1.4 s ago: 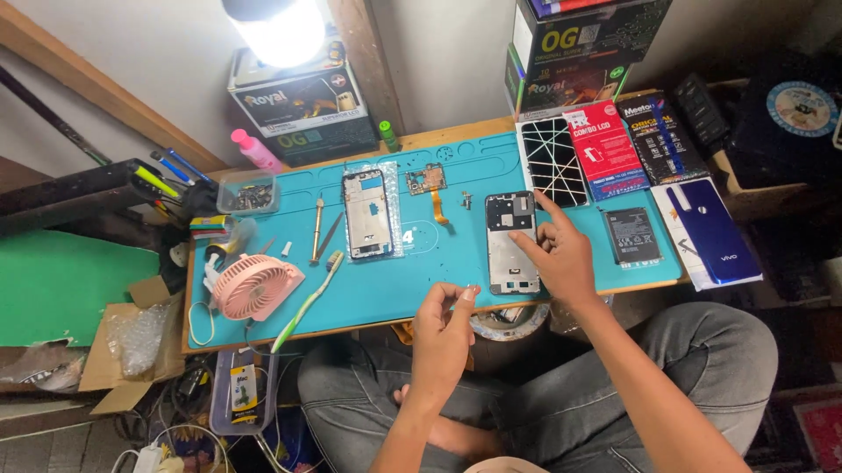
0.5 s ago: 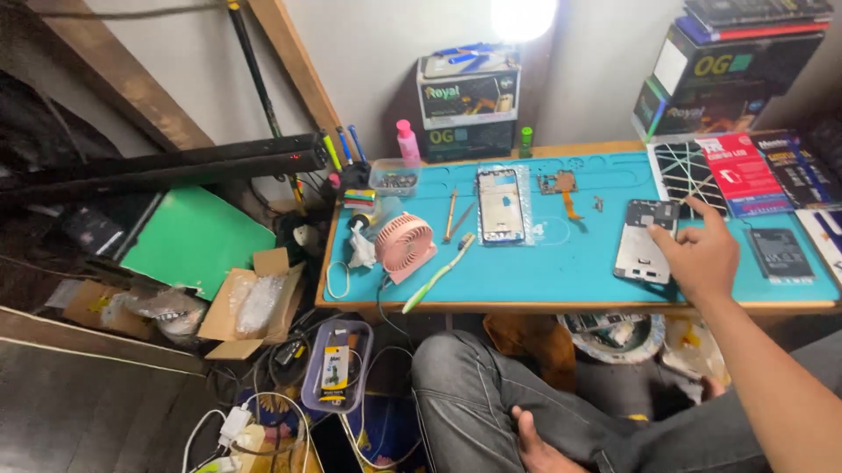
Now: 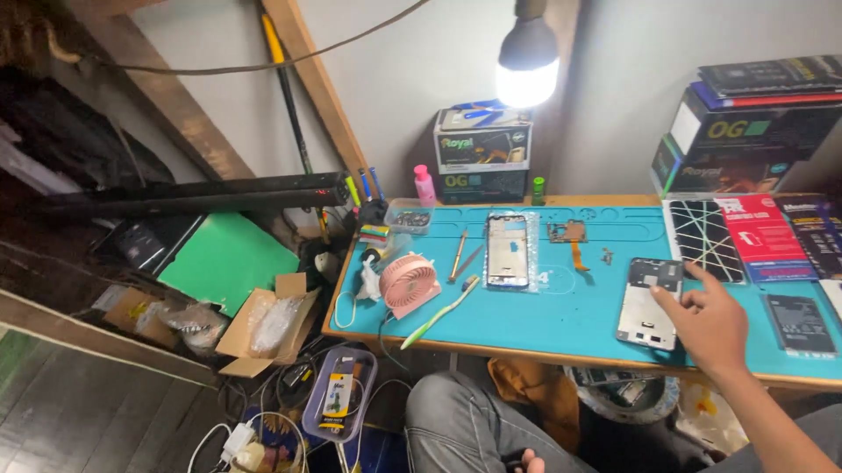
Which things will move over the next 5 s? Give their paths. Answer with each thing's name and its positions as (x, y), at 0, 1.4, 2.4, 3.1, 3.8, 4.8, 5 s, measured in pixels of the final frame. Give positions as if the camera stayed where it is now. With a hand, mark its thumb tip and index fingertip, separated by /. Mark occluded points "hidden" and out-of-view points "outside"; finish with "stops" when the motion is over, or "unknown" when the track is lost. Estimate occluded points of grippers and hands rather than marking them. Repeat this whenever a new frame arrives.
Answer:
small thin white plastic pry pick: hidden (620, 333) (617, 326) (616, 324) (611, 324) stops
right hand: (658, 294)/(684, 330) (651, 297)/(683, 256) (651, 298)/(681, 260) (653, 297)/(678, 257) stops

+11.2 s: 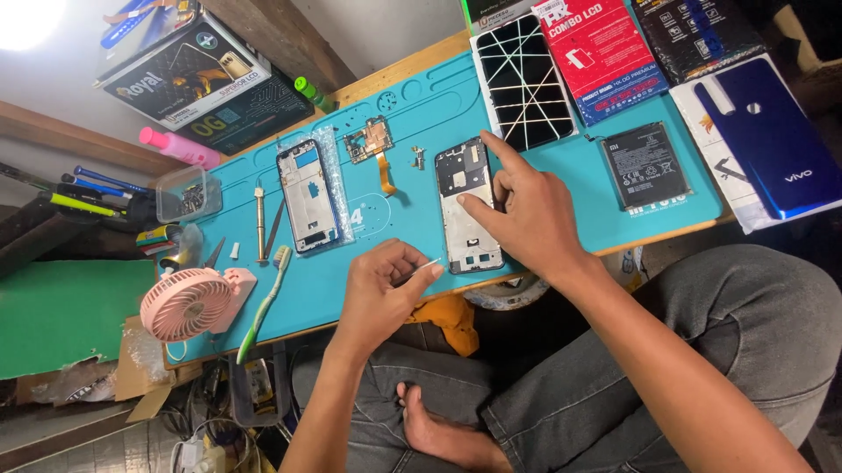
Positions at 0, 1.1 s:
small thin white plastic pry pick: (429, 264) (333, 284)
left hand: (441, 269)/(429, 275) (324, 306)/(320, 285)
right hand: (471, 199)/(483, 134) (454, 206)/(463, 140)

